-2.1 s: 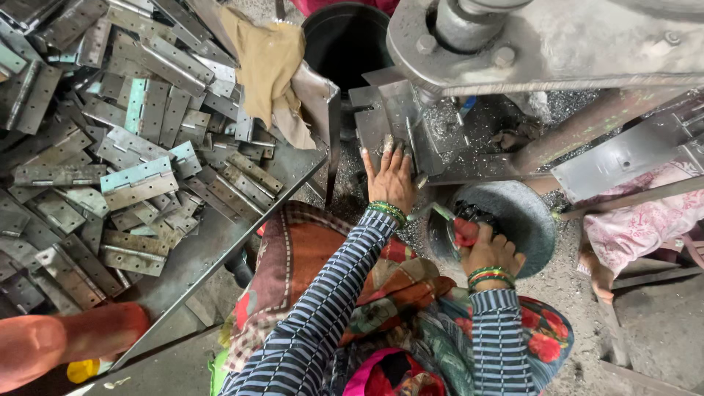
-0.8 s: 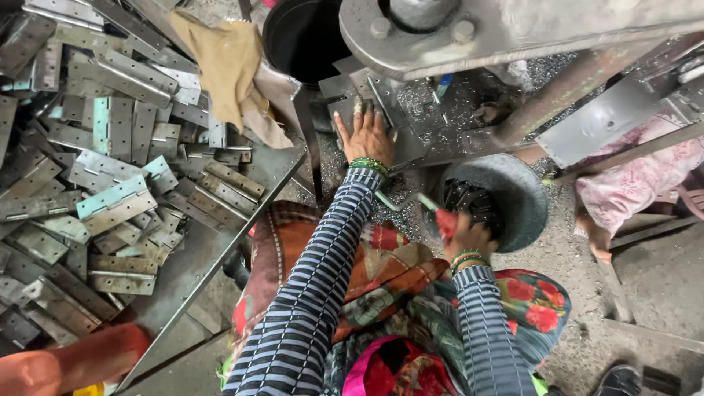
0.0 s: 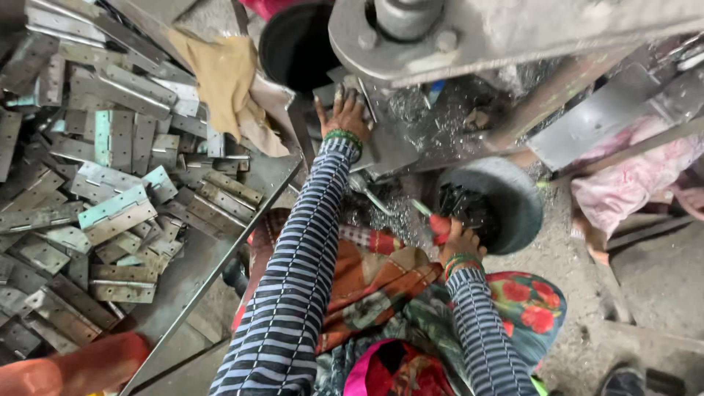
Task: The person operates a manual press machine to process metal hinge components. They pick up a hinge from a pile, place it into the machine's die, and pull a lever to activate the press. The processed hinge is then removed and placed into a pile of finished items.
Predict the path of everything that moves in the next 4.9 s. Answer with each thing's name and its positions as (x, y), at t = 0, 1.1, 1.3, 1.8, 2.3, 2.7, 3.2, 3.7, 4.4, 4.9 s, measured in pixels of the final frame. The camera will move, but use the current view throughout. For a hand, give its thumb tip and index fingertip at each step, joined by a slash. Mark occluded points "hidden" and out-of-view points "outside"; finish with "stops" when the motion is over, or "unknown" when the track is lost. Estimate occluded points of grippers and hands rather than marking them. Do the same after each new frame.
steel hinge: (359, 101) (398, 140) (398, 149) (379, 135) (374, 129) (371, 126) (372, 124) (372, 115) (372, 111) (359, 99)
left hand: (372, 117)/(362, 96) (417, 179)/(403, 146) (407, 182)/(390, 150) (392, 172)/(378, 145) (385, 161)/(376, 137) (390, 156)/(376, 137) (385, 157)/(379, 140) (378, 142)/(374, 121) (374, 145)/(373, 127) (365, 122)/(366, 107)
right hand: (440, 250)/(454, 216) (445, 241)/(460, 212) (446, 241)/(460, 213) (444, 250)/(455, 213) (448, 235)/(466, 209) (443, 242)/(462, 214) (439, 241)/(457, 213) (438, 249)/(458, 216) (438, 245)/(458, 211) (432, 253)/(455, 217)

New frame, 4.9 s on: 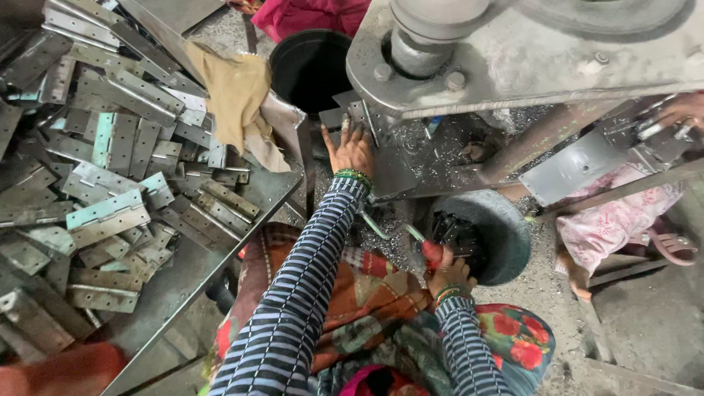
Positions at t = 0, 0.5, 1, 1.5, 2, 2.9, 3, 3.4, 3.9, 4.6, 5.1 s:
press lever with red-wrapped handle: (431, 252) (441, 246) (444, 242) (440, 246) (436, 248) (446, 237) (445, 234) (439, 247) (435, 250) (419, 249) (418, 248)
steel hinge: (362, 122) (352, 85) hidden hidden hidden hidden hidden hidden hidden hidden hidden
steel hinge with light blue leaf: (107, 218) (107, 218) (107, 218) (113, 218) (262, 186) (389, 172) (389, 170) (385, 174) (377, 163) (379, 165) (377, 157)
left hand: (366, 145)/(368, 130) (381, 150)/(378, 132) (287, 208)/(273, 186) (222, 204)/(204, 187) (259, 189)/(243, 180) (402, 199)/(386, 170) (405, 181)/(386, 159) (395, 202)/(381, 167) (399, 181)/(377, 154) (383, 191)/(362, 159) (376, 182)/(358, 153)
right hand: (422, 278)/(446, 244) (443, 265)/(458, 238) (443, 265)/(458, 236) (440, 266)/(456, 240) (438, 269)/(453, 242) (447, 258)/(466, 232) (449, 256)/(467, 233) (437, 266)/(457, 248) (438, 269)/(452, 243) (421, 274)/(437, 241) (418, 272)/(434, 240)

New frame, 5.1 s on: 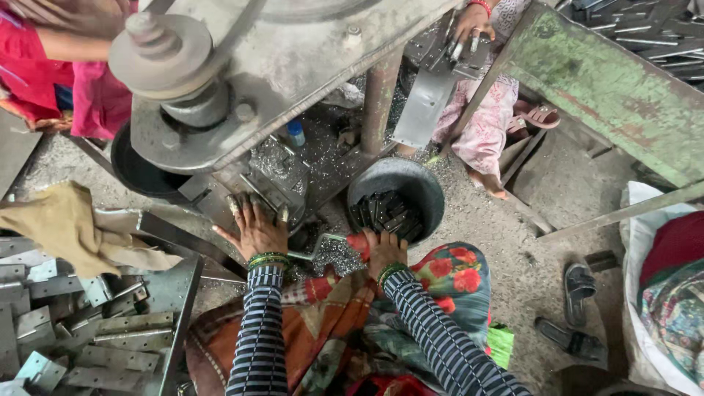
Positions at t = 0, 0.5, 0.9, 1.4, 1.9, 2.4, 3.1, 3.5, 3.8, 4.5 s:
press lever with red-wrapped handle: (359, 243) (361, 243) (372, 233) stops
steel hinge with light blue leaf: (257, 198) (256, 197) (263, 192) (263, 190) (261, 190) (252, 179) (252, 178) (242, 174) (238, 172) (293, 209)
left hand: (284, 213)/(252, 198) (285, 219)/(257, 202) (296, 209)/(270, 199) (297, 210)/(271, 196) (293, 210)/(269, 198) (280, 196)/(259, 180) (282, 193)/(261, 184) (262, 186)/(246, 172) (262, 187)/(240, 169) (302, 216)/(294, 205)
right hand: (372, 263)/(367, 228) (367, 261)/(370, 227) (380, 252)/(384, 224) (384, 255)/(384, 218) (377, 258)/(378, 223) (383, 256)/(379, 222) (385, 257)/(380, 223) (383, 249)/(385, 220) stops

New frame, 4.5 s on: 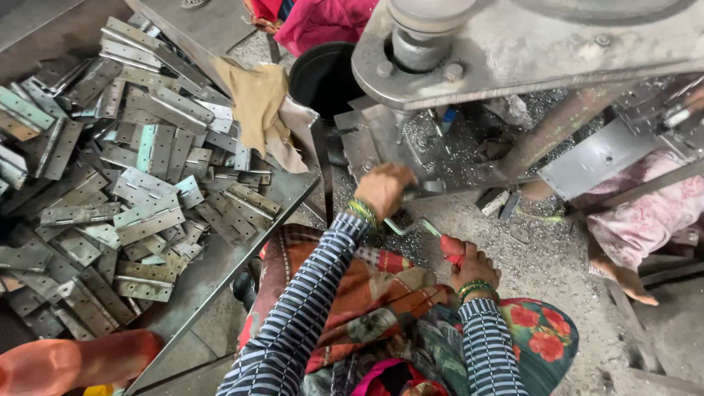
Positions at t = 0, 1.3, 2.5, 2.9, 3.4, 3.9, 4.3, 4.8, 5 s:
steel hinge with light blue leaf: (405, 181) (394, 156) (387, 138) (385, 136) (377, 125) (370, 96) hidden hidden hidden
left hand: (407, 192)/(406, 179) (407, 188)/(392, 166) (390, 165)/(388, 145) (391, 163)/(387, 145) (383, 140)/(384, 125) (403, 153)/(390, 128) (336, 209)/(329, 190) (253, 230)/(231, 235) (247, 225)/(230, 228)
right hand: (453, 267)/(468, 242) (466, 260)/(479, 239) (461, 258)/(479, 238) (450, 268)/(469, 237) (451, 267)/(464, 242) (458, 268)/(473, 238) stops

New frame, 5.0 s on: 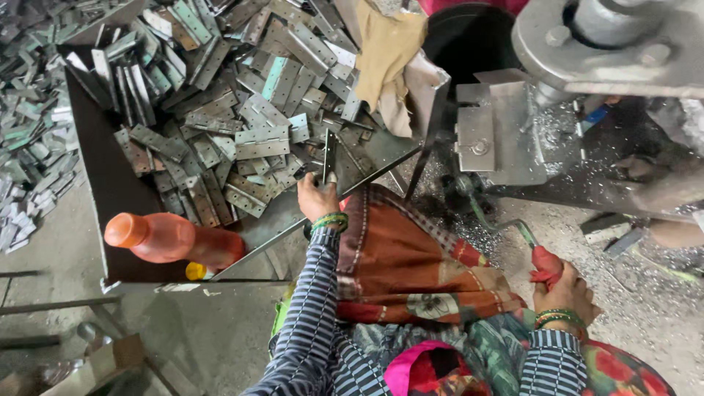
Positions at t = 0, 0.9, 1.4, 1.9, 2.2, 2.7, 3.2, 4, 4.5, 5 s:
brownish steel hinge: (328, 157) (509, 158) (512, 153) (509, 148) (505, 143) (503, 134) (504, 123) (501, 122) (516, 185) (513, 163)
left hand: (333, 174)/(318, 173) (509, 200)/(500, 169) (511, 195)/(508, 162) (507, 189)/(503, 157) (515, 186)/(501, 156) (517, 172)/(501, 146) (519, 160)/(502, 130) (514, 167)/(496, 131) (502, 193)/(518, 184) (518, 203)/(508, 174)

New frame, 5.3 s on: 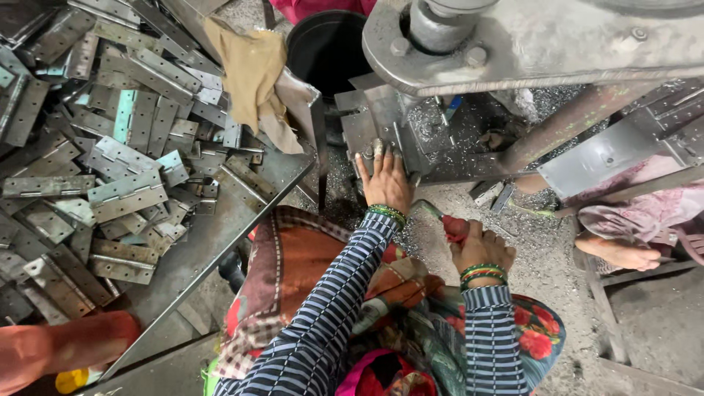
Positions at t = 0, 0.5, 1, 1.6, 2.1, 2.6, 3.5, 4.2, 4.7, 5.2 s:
press lever with red-wrapped handle: (455, 227) (455, 233) (451, 240) (447, 240) (449, 239) (446, 241) (455, 236) (456, 232) (449, 240) (453, 238)
brownish steel hinge: (398, 146) (391, 140) (392, 136) (389, 131) (387, 127) (387, 132) (387, 119) (382, 111) (383, 107) hidden
left hand: (419, 175)/(396, 151) (409, 175)/(392, 152) (419, 213)/(406, 184) (401, 171)/(393, 149) (394, 169)/(391, 146) (397, 177)/(394, 158) (394, 161)/(393, 143) (391, 149)/(388, 131) (391, 160)/(390, 147) (384, 188)/(384, 164)
right hand: (456, 249)/(475, 231) (452, 254)/(471, 232) (448, 256)/(467, 235) (448, 260)/(464, 236) (449, 258)/(464, 231) (444, 257)/(460, 228) (453, 255)/(472, 233) (459, 251)/(475, 228) (446, 262)/(465, 232) (452, 260)/(467, 232)

